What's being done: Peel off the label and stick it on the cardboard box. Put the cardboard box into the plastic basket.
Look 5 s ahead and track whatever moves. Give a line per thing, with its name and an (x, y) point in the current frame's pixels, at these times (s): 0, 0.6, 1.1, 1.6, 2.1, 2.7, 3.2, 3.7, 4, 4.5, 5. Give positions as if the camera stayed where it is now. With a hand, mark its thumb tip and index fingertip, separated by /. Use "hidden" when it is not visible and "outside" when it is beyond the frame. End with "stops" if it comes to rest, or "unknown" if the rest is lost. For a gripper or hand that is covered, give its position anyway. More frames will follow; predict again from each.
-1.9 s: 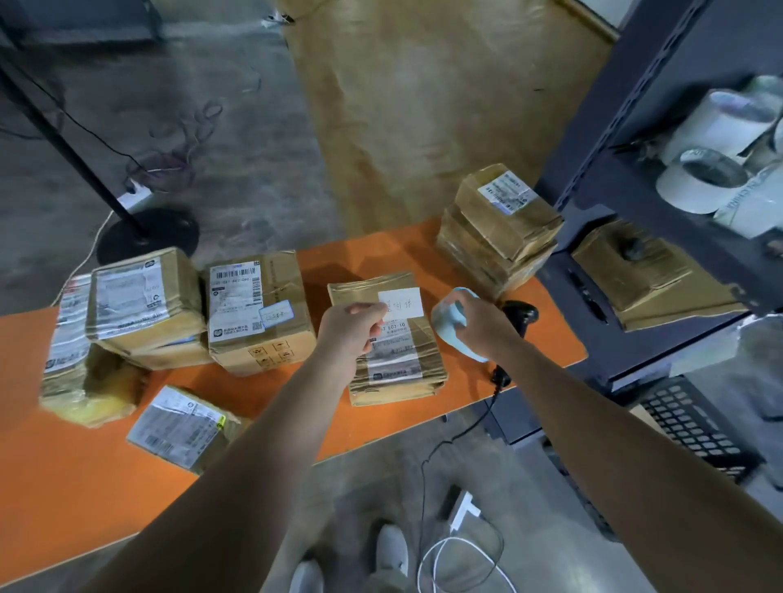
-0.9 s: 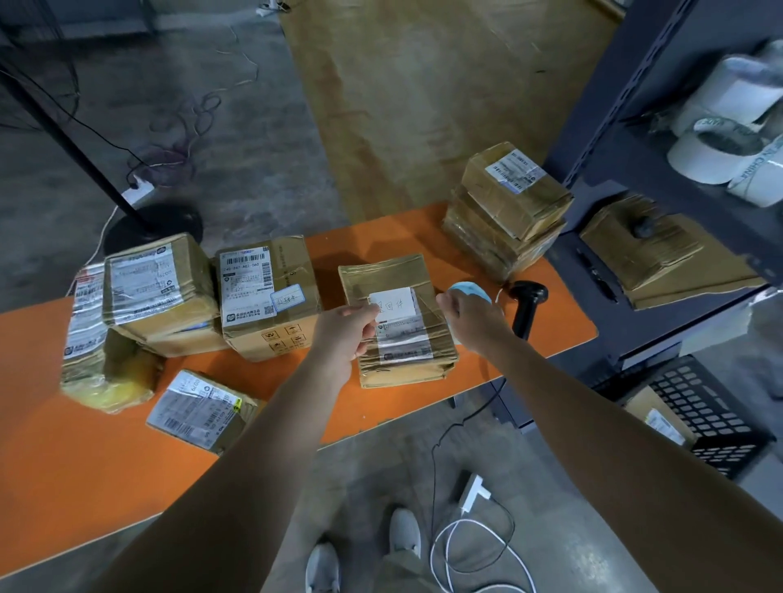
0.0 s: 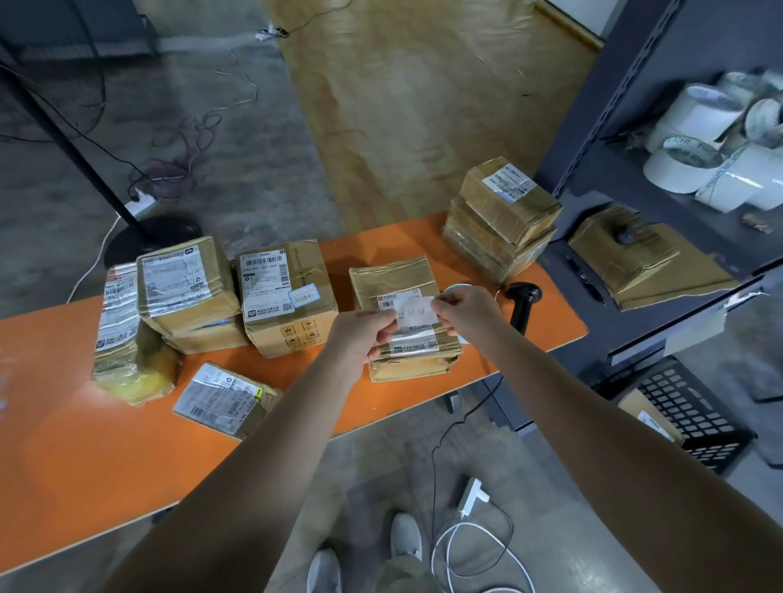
flat brown cardboard box: (404, 318) (404, 318) (404, 318) (404, 318) (404, 318) (404, 318) (399, 315) (400, 315) (414, 311) (582, 439) outside
small white label: (416, 312) (388, 346) (389, 350) (387, 349) (387, 349) (388, 350) (389, 347) (387, 345) (399, 364) (539, 532) outside
left hand: (394, 314)/(394, 319) (364, 334)/(365, 334) (373, 341)/(367, 343) (370, 342)/(371, 347) (369, 333)/(371, 347) (366, 334)/(369, 348) (387, 361)/(376, 349) (381, 321)/(371, 333) (398, 327)/(388, 338) (556, 465)/(538, 479) outside
right hand: (434, 303)/(433, 310) (407, 335)/(410, 346) (409, 338)/(413, 351) (403, 335)/(406, 338) (405, 333)/(408, 339) (395, 333)/(412, 321) (408, 345)/(417, 335) (425, 323)/(447, 323) (449, 324)/(469, 325) (638, 517)/(661, 544) outside

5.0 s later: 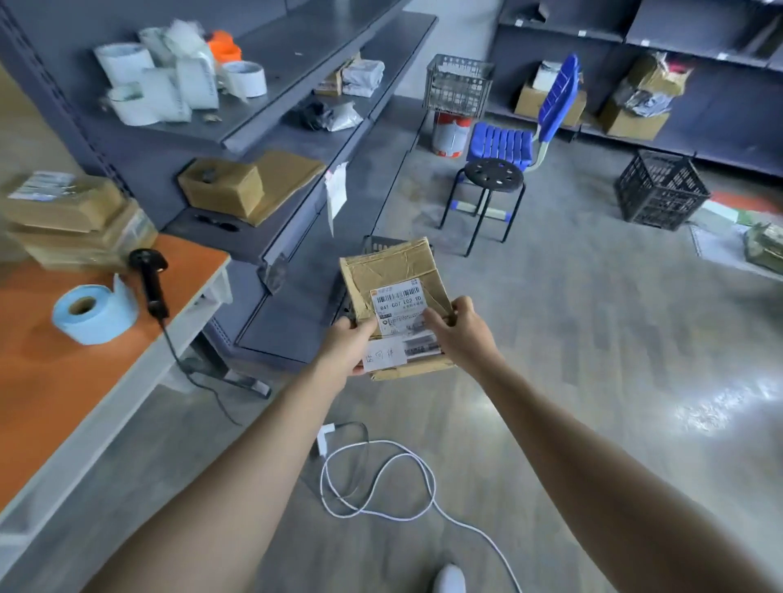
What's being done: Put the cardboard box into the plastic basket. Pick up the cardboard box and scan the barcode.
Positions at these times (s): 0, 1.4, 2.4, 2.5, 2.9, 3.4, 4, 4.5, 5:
flat brown cardboard box: (399, 308) (395, 254) (395, 278) stops
small white label: (384, 353) (410, 268) (409, 279) stops
left hand: (374, 316)/(368, 328) (390, 263)/(392, 270) (391, 226)/(372, 235) (390, 217)/(367, 226) (363, 217)/(327, 226) (227, 302)/(154, 316) outside outside outside
right hand: (425, 309)/(444, 317) (404, 247)/(406, 244) (400, 221)/(401, 212) (398, 209)/(397, 200) (379, 201)/(372, 187) (266, 263)/(253, 233) outside outside outside

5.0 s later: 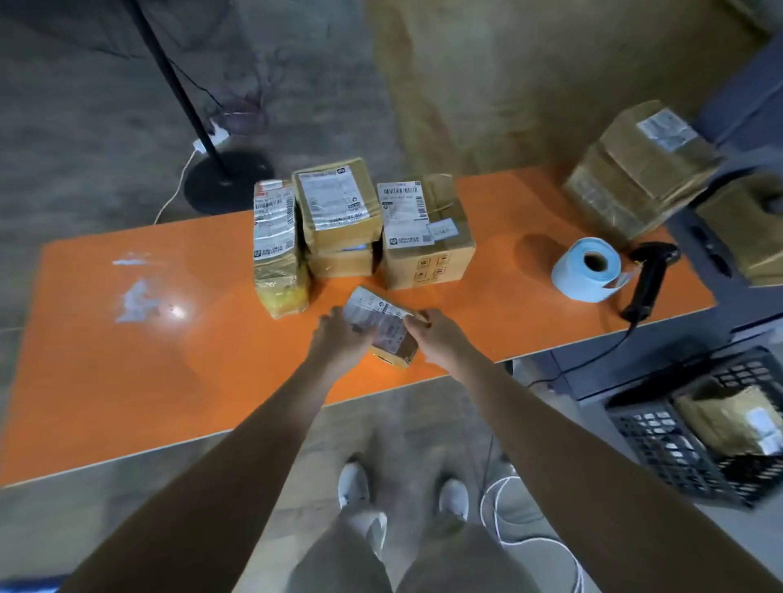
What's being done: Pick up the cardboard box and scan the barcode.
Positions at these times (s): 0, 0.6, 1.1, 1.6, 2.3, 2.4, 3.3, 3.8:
small cardboard box with yellow tape: (382, 324) (504, 288) (557, 279) (569, 271) (573, 222) (571, 214) (559, 202) (553, 225)
black barcode scanner: (648, 279) (648, 279) (648, 279) (652, 276) (688, 224) (685, 213) (661, 218) (671, 239)
left hand: (379, 323)/(343, 314) (490, 273)/(478, 298) (556, 267)/(532, 269) (569, 269)/(553, 275) (558, 238)/(556, 232) (552, 233)/(552, 227) (538, 215)/(521, 228) (530, 235)/(514, 250)
right hand: (406, 315)/(413, 321) (540, 254)/(531, 247) (585, 234)/(579, 236) (663, 258)/(665, 263) (701, 194)/(683, 213) (697, 183)/(679, 200) (664, 182)/(642, 213) (670, 212)/(657, 232)

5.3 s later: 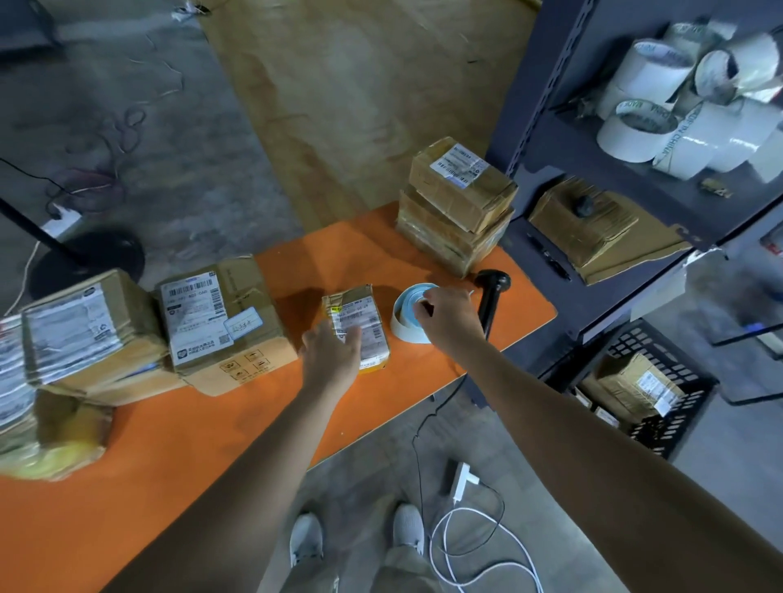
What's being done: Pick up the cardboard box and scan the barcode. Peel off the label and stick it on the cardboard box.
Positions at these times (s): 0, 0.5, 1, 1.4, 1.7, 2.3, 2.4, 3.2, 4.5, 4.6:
light blue label roll: (416, 313) (427, 315) (413, 285) (409, 268) (402, 274) (401, 273) (401, 273) (399, 279) (394, 287) (406, 290)
small white label: hidden hidden hidden (410, 270) (404, 276) (402, 274) (402, 275) (404, 281) (414, 290) (412, 293)
left hand: (355, 322)/(325, 317) (361, 312)/(353, 314) (402, 272)/(399, 283) (412, 285)/(407, 274) (379, 261)/(389, 276) (380, 265)/(372, 256) (381, 266)/(373, 259) (386, 267)/(383, 274) (385, 274)/(379, 279) (397, 276)/(394, 282)
right hand: (422, 300)/(427, 306) (420, 323)/(421, 300) (433, 302)/(429, 267) (418, 289)/(427, 252) (415, 292)/(413, 247) (409, 293)/(414, 244) (410, 295)/(415, 246) (410, 290)/(411, 259) (436, 287)/(432, 290) (429, 285)/(428, 285)

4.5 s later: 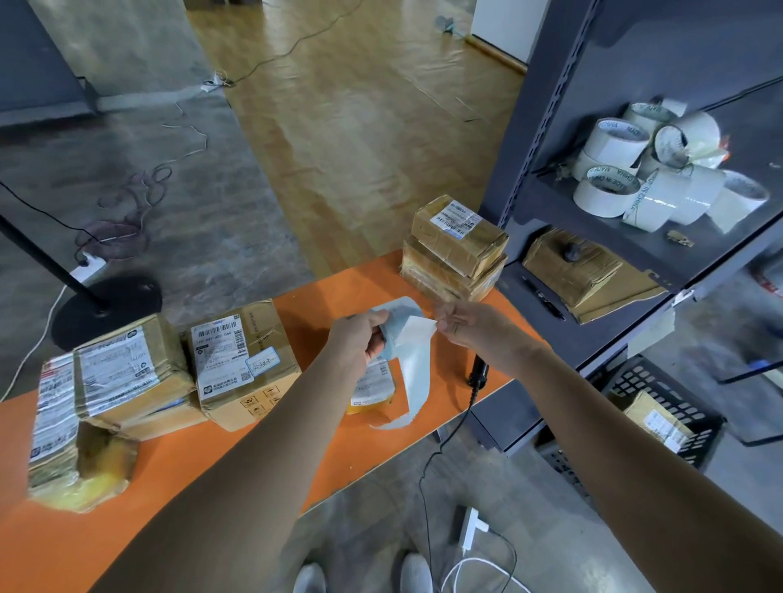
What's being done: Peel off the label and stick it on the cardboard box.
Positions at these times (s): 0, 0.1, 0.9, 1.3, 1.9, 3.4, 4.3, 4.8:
light blue label roll: (399, 328) (410, 331) (437, 342) (438, 324) (423, 332) (427, 345) stops
small white label: (417, 330) (415, 333) (412, 321) (398, 305) (375, 321) (366, 367) (360, 381) (364, 380)
left hand: (391, 317)/(386, 321) (401, 318)/(399, 323) (393, 321)/(393, 321) (381, 315)/(383, 314) (362, 334)/(363, 338) (345, 382)/(349, 381) (349, 384)/(347, 391) (351, 377)/(349, 385)
right hand: (437, 327)/(432, 330) (430, 326)/(429, 326) (429, 317)/(429, 316) (433, 317)/(435, 276) (428, 349)/(417, 314) (388, 357)/(390, 370) (381, 369)/(385, 381) (382, 369)/(386, 375)

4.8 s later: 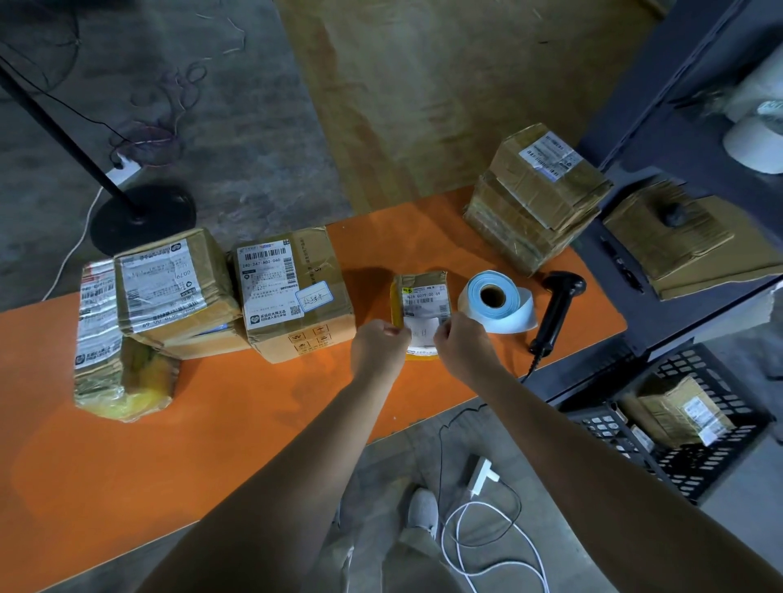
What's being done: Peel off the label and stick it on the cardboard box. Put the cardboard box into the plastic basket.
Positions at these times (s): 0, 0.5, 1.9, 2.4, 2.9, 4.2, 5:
small cardboard box with yellow tape: (421, 315) (421, 315) (497, 320) outside outside (677, 438) (683, 451)
small white label: (421, 331) (419, 337) (491, 350) (780, 579) outside (687, 453) (691, 461)
left hand: (408, 327)/(405, 334) (408, 331)/(399, 349) (474, 307)/(463, 320) outside/(758, 520) outside (676, 430)/(665, 430) (683, 425)/(656, 426)
right hand: (442, 322)/(445, 329) (439, 331)/(440, 335) (524, 315)/(525, 339) outside outside (691, 428)/(680, 426) (694, 428)/(684, 423)

